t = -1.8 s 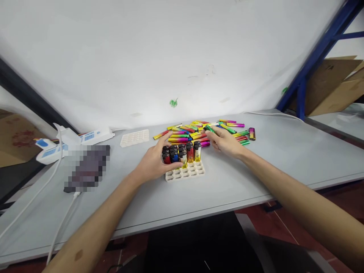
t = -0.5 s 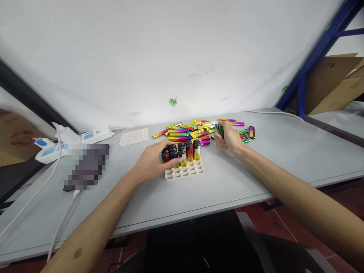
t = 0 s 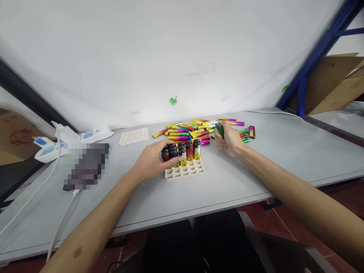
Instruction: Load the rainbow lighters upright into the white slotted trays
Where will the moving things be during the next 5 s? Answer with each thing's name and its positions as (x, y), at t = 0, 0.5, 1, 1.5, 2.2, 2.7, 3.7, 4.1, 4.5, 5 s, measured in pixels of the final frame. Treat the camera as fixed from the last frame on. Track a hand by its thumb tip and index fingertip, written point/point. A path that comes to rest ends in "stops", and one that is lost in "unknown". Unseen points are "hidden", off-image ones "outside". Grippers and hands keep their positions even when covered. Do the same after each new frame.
green and gold lighter: (220, 131) (215, 138) (192, 155) (193, 156) (190, 155) stops
magenta and gold lighter: (204, 142) (204, 142) (204, 142) (204, 142) (204, 142) (204, 142) (205, 143) (213, 132) (216, 133) (219, 132)
left hand: (182, 159)/(175, 148) (183, 160)/(177, 139) (182, 158)/(179, 143) (182, 158)/(178, 143) (182, 158)/(178, 142) (182, 158)/(178, 143) (179, 154)/(176, 140) stops
right hand: (217, 119)/(224, 135) (212, 128)/(217, 137) (194, 157)/(196, 151) (195, 156)/(197, 150) (198, 145)/(199, 146) (221, 132)/(223, 134) (204, 146)/(205, 144) (211, 123)/(216, 128) (212, 122)/(219, 139) (215, 120)/(221, 137)

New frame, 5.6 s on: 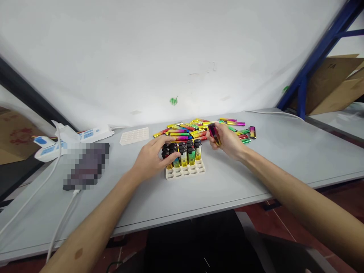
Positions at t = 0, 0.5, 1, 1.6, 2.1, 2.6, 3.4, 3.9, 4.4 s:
magenta and gold lighter: (215, 134) (207, 147) (199, 153) stops
green and gold lighter: (245, 141) (245, 141) (245, 141) hidden hidden (225, 141) (217, 131) stops
red and gold lighter: hidden hidden (241, 138) (225, 140) (213, 142) (209, 142) stops
left hand: (179, 152)/(175, 140) (184, 165)/(175, 133) stops
right hand: (212, 121)/(211, 137) (209, 144)/(207, 141) (199, 158)/(205, 150) (220, 135)/(229, 141) (208, 144)/(219, 142) (222, 142)/(222, 139) (211, 129)/(217, 135) (214, 123)/(218, 137) (213, 124)/(219, 138)

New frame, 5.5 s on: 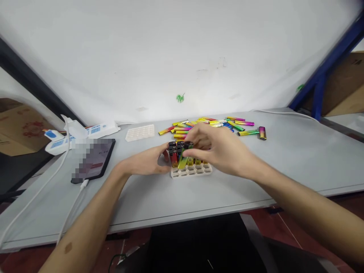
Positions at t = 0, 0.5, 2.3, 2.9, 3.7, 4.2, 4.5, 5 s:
green and gold lighter: (183, 158) (174, 159) stops
red and gold lighter: (217, 142) (217, 142) (224, 129) (228, 129) (229, 129) (222, 132) (187, 154) (182, 157)
left hand: (172, 168)/(176, 158) (179, 172)/(181, 158) (182, 169)/(184, 152) (182, 169)/(184, 152) (182, 169)/(181, 154) (182, 170)/(183, 152) (181, 172)/(183, 154) (185, 172)/(186, 158)
right hand: (185, 154)/(188, 144) (171, 164)/(175, 162) (224, 118)/(218, 131) (226, 116)/(229, 133) (226, 120)/(231, 132) (218, 121)/(223, 133) (188, 151)/(191, 145) (181, 162)/(183, 155)

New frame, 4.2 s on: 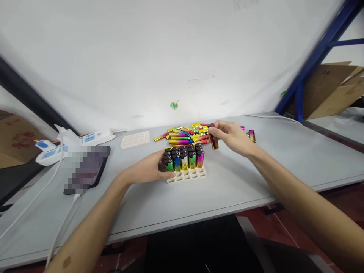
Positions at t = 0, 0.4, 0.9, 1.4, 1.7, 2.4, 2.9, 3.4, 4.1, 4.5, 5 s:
red and gold lighter: (213, 137) (181, 159) (176, 162) stops
magenta and gold lighter: (252, 136) (252, 136) (252, 136) (252, 137) (252, 137) (250, 123) (219, 129) (222, 136) (222, 137) (219, 138) (209, 154)
left hand: (176, 175)/(178, 157) (176, 177)/(178, 160) (180, 176)/(180, 163) (182, 174)/(179, 150) stops
right hand: (209, 127)/(214, 137) (181, 157)/(184, 150) (175, 167)/(177, 160) (215, 125)/(219, 131) (245, 132)/(254, 137) (246, 124)/(247, 124) (217, 119)/(216, 128) (219, 124)/(224, 141) (219, 127)/(225, 141) (216, 125)/(215, 142) (206, 148)/(208, 144)

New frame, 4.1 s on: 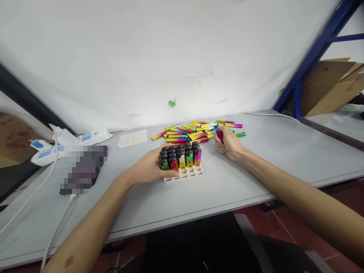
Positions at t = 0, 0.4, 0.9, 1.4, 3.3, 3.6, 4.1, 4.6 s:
magenta and gold lighter: (220, 135) (217, 136) (206, 152) (184, 161) (182, 164) stops
blue and gold lighter: (214, 135) (214, 135) (214, 135) (214, 135) hidden (223, 126) (220, 129) (216, 131)
right hand: (217, 125)/(223, 140) (214, 124)/(213, 141) (203, 146)/(205, 142) (182, 161)/(188, 157) unknown

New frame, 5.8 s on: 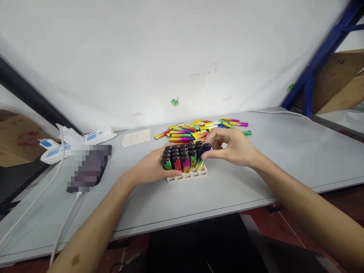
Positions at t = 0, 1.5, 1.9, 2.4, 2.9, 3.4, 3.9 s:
blue and gold lighter: (202, 157) (194, 162) stops
silver and gold lighter: hidden (219, 129) (220, 128) (220, 132) (221, 133) (221, 133) (215, 145)
right hand: (202, 158)/(208, 148) (217, 133)/(214, 127) (217, 121)/(221, 123) (217, 118)/(219, 135) (218, 123)/(223, 136) (219, 123)/(224, 136) (214, 137)/(216, 141)

